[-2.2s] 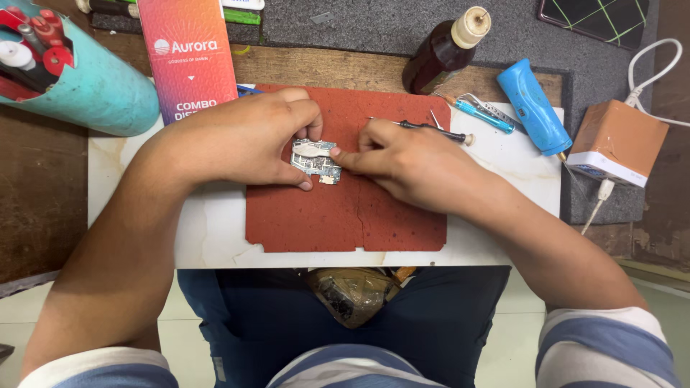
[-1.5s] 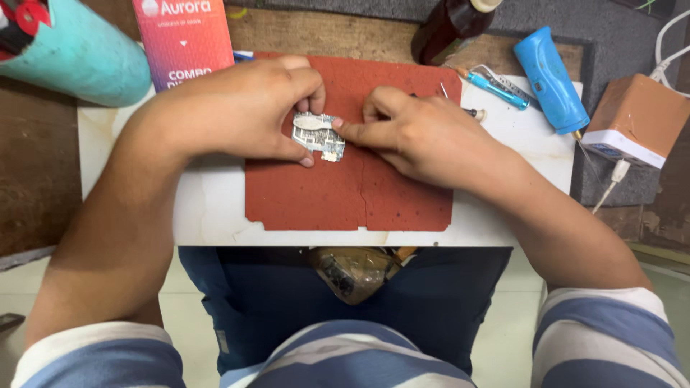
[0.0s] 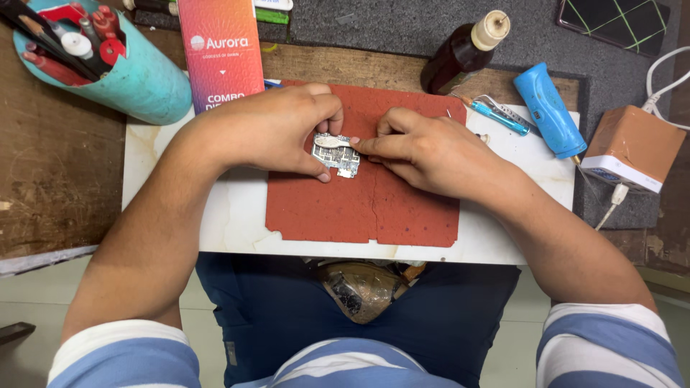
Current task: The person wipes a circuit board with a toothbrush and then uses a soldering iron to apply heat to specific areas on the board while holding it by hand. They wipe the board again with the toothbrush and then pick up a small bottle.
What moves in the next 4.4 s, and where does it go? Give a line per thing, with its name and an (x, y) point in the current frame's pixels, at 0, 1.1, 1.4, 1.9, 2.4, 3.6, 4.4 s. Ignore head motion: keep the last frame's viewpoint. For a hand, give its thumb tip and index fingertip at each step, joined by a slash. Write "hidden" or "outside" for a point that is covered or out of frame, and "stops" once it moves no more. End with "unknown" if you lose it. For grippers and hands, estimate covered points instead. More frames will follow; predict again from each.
yellow and white toothbrush: (344, 142) (352, 138) (352, 144) (334, 158) (334, 155) (358, 151) (372, 162)
right hand: (387, 166)/(359, 150) (391, 161)/(367, 145) (394, 162)/(366, 149) (381, 181)/(349, 164) (384, 179)/(349, 163) (398, 167)/(374, 155) (410, 172)/(384, 159)

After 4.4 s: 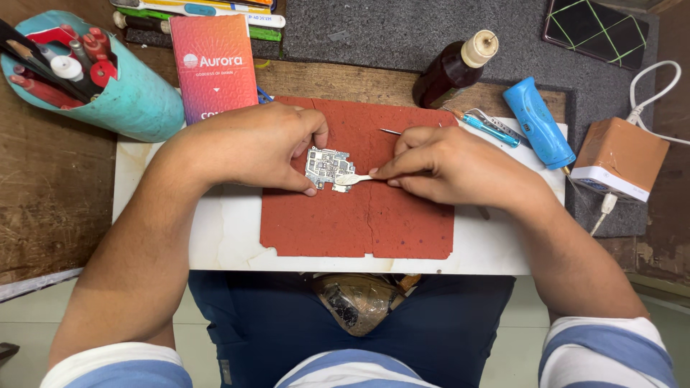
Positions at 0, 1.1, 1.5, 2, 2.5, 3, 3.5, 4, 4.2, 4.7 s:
yellow and white toothbrush: (365, 178) (329, 166) (330, 157) (337, 157) (342, 162) (354, 171) (341, 157) (380, 146) (385, 135) (383, 146)
right hand: (403, 187)/(377, 175) (376, 188)/(344, 173) (374, 184)/(342, 166) (375, 180)/(348, 164) (380, 179)/(356, 165) (393, 185)/(366, 171) (384, 175)/(356, 162) (384, 158)/(371, 135) (387, 146)/(391, 134) (378, 157)/(386, 136)

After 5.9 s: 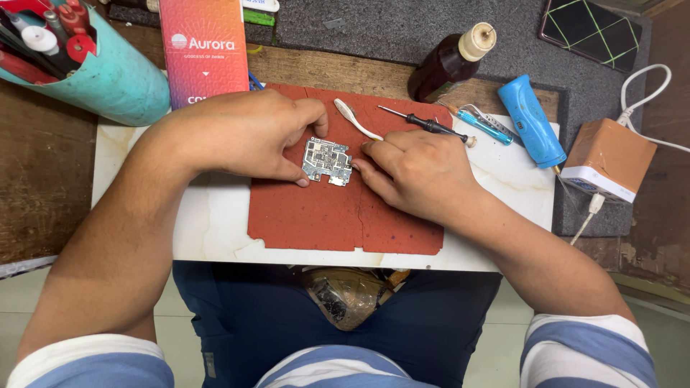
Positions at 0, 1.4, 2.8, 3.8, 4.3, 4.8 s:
small circuit board: (327, 161) (330, 171) (344, 175) (343, 185) (342, 174) (342, 171)
left hand: (304, 178)/(319, 131) (310, 195)/(323, 142) (316, 185)/(308, 189) (323, 179)/(313, 186) (329, 160)/(319, 169) (330, 158)/(320, 168)
right hand: (359, 168)/(375, 159) (342, 203)/(344, 150) (358, 200)/(362, 148) (359, 231)/(377, 170) (360, 206)/(381, 163) (360, 201)/(379, 160)

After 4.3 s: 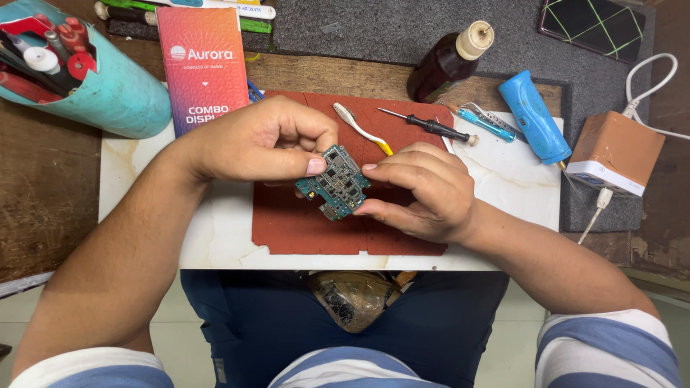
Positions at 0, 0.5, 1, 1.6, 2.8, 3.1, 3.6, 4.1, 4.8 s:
small circuit board: (335, 182) (335, 179) (343, 163) (345, 181) (345, 187) (342, 188) (343, 183) (346, 164) (343, 140)
left hand: (322, 169)/(313, 178) (323, 167)/(313, 177) (325, 154)/(311, 159) (327, 174)/(308, 174) (331, 176)/(311, 182) (332, 180)/(311, 181) (330, 173)/(307, 170) (335, 143)/(325, 162) (328, 125)/(332, 102)
right hand: (355, 213)/(374, 170) (355, 208)/(372, 167) (383, 175)/(377, 150) (375, 169)/(372, 158) (380, 163)/(380, 163) (368, 177)/(375, 175) (368, 150)/(368, 167) (371, 156)/(364, 140) (360, 185)/(365, 104)

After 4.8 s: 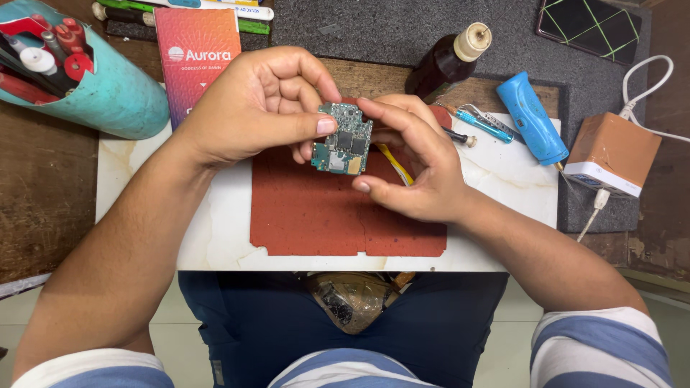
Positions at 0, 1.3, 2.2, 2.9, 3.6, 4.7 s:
small circuit board: (343, 139) (343, 143) (348, 123) (341, 124) (345, 159) (337, 173)
left hand: (328, 124)/(331, 101) (326, 132)/(345, 106) (327, 123)/(351, 101) (320, 119)/(344, 101) (318, 161)/(352, 131) (317, 166)/(342, 148)
right hand: (359, 184)/(365, 103) (356, 182)/(361, 109) (363, 157)/(348, 149) (359, 187)/(378, 175) (363, 193)/(369, 120) (357, 209)/(359, 146)

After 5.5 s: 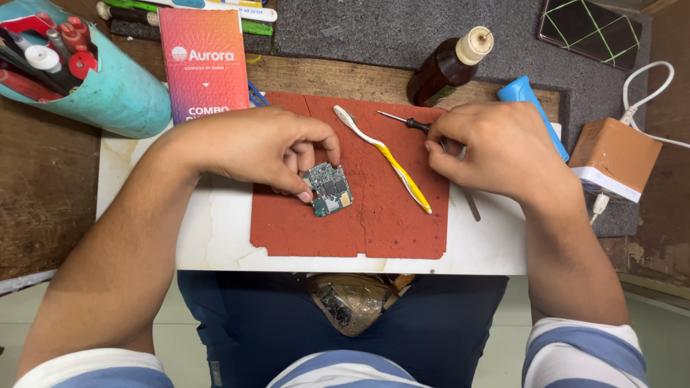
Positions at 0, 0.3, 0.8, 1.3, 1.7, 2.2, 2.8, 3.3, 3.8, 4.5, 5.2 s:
small circuit board: (328, 189) (329, 188) (329, 188) (330, 178) (332, 178) (331, 179) (329, 181) (319, 178) (321, 178) (321, 177) (316, 180)
yellow and white toothbrush: (388, 156) (388, 156) (414, 139) (388, 177) (378, 161) (377, 162) (364, 163) (397, 168) (388, 174) stops
left hand: (308, 200)/(332, 168) (308, 200)/(327, 162) (309, 203)/(325, 163) (310, 192)/(327, 157) (310, 185)/(344, 152) (309, 180)/(323, 152) (309, 180)/(322, 158) (307, 167)/(332, 145) (305, 194)/(324, 153) (313, 196)/(320, 158) (308, 202)/(314, 162)
right hand: (435, 149)/(439, 143) (434, 151)/(450, 144) (434, 151)/(433, 134) (414, 183)/(395, 169) (394, 167)/(384, 154) (395, 170)/(383, 155) (380, 173)/(375, 158) (414, 171)/(410, 161) (403, 179)/(398, 168) (393, 183)/(387, 172) (397, 182)/(390, 170)

